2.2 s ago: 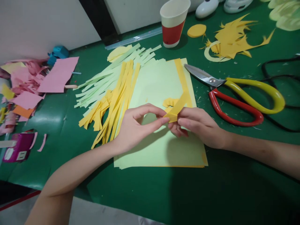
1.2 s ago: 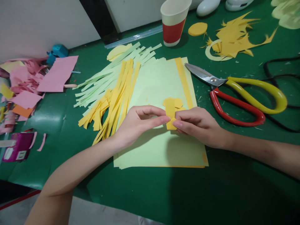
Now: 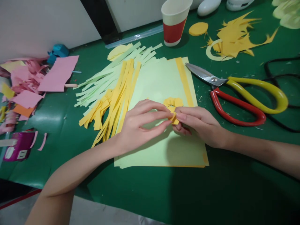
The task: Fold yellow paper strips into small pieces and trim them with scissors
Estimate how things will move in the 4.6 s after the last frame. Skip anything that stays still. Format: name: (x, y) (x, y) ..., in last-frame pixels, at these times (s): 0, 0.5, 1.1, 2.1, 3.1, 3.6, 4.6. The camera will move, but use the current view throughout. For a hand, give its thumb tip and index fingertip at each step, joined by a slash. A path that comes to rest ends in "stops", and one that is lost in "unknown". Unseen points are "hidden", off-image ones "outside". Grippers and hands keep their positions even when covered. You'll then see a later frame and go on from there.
folded yellow paper strip: (174, 117) (173, 118) (172, 116) (178, 129) (172, 126) (174, 122) (172, 121)
left hand: (170, 121)/(179, 123) (172, 123)/(179, 118) (171, 118)/(175, 125) (175, 135)/(173, 139) (173, 129)/(164, 135) (175, 127)/(168, 131) (169, 118)/(167, 134)
right hand: (171, 115)/(181, 130) (172, 119)/(180, 131) (171, 122)/(183, 138) (175, 120)/(195, 132) (172, 123)/(180, 132) (172, 119)/(176, 129) (168, 121)/(186, 130)

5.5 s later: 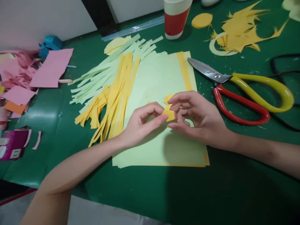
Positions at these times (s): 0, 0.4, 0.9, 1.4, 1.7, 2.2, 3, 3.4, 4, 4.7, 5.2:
left hand: (170, 116)/(167, 124) (174, 120)/(166, 124) (165, 113)/(166, 124) (170, 112)/(164, 124) (165, 109)/(163, 124) (170, 114)/(162, 126) (170, 115)/(164, 126) (170, 119)/(167, 128) (170, 117)/(163, 130) (121, 79)/(121, 80) (120, 85)/(120, 83)
right hand: (167, 124)/(170, 109) (167, 123)/(163, 117) (166, 123)/(166, 114) (168, 121)/(162, 111) (168, 121)/(162, 112) (167, 122)/(165, 115) (165, 125)/(177, 114) (170, 116)/(179, 118) (171, 115)/(174, 123) (177, 98)/(178, 104) unknown

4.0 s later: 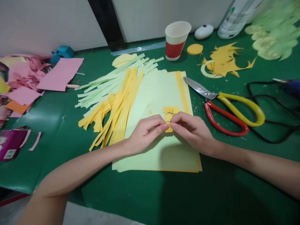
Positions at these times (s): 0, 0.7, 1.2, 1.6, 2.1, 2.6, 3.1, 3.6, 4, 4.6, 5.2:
folded yellow paper strip: (169, 127) (169, 118) (173, 128) stops
long yellow paper strip: hidden hidden hidden (123, 101) (127, 109) (169, 142) (174, 152) (177, 156) (180, 150) (174, 148) (169, 144)
left hand: (169, 125)/(163, 136) (128, 90)/(127, 90) (126, 94)/(125, 92) (125, 93)/(124, 91) (132, 89)/(142, 91) (169, 130)/(184, 135) (170, 141)/(193, 146) (172, 147)/(198, 153) (173, 143)/(195, 143) (172, 140)/(193, 134) (170, 133)/(188, 129)
right hand: (170, 124)/(172, 131) (175, 110)/(175, 114) unknown

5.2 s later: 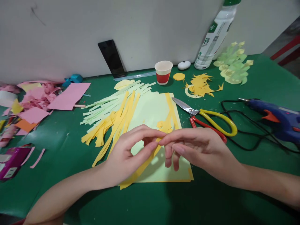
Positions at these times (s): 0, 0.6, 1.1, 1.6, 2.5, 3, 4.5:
long yellow paper strip: (155, 150) (149, 144) (147, 149) (147, 150) (146, 150) (146, 150) (141, 142)
left hand: (156, 143)/(168, 139) (150, 133)/(161, 131) (152, 134)/(161, 133) (152, 134)/(162, 134) (153, 134)/(162, 134) (152, 134)/(162, 134) (148, 122)/(152, 118)

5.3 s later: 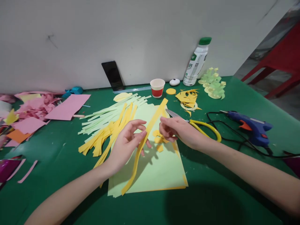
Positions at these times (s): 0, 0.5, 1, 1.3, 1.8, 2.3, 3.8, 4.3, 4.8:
long yellow paper strip: (140, 147) (156, 157) (150, 141) (154, 142) (151, 138) (150, 135) stops
left hand: (147, 130)/(147, 125) (147, 128)/(150, 129) (146, 133)/(147, 133) (152, 142)/(155, 141) (151, 140)/(151, 142) (152, 140)/(147, 146) (146, 139)/(144, 141) (146, 140)/(144, 142) (148, 141)/(145, 145)
right hand: (157, 118)/(168, 135) (151, 152)/(165, 153) (154, 137)/(157, 135) (152, 142)/(158, 137) (149, 146)/(155, 141) (148, 148)/(153, 152) unknown

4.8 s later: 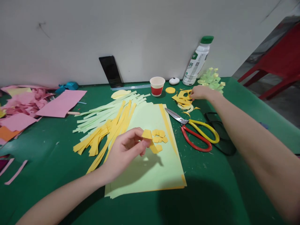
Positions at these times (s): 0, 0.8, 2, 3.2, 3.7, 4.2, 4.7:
long yellow paper strip: (149, 137) (149, 137) (147, 140) (150, 153) (152, 156) (154, 148) (156, 152)
pile of yellow paper scraps: (184, 99) (186, 99) (173, 104) stops
left hand: (149, 141)/(145, 146) (149, 142)/(145, 146) (148, 144)/(141, 151) (155, 150)/(141, 160) (157, 151)/(150, 169) (154, 152)/(156, 169) (150, 141)/(153, 146)
right hand: (185, 88)/(184, 86) (188, 88)/(191, 85) (156, 160)/(157, 168) (153, 155)/(147, 152) (148, 160)/(149, 155) (149, 149)/(155, 151) (152, 151)/(159, 158)

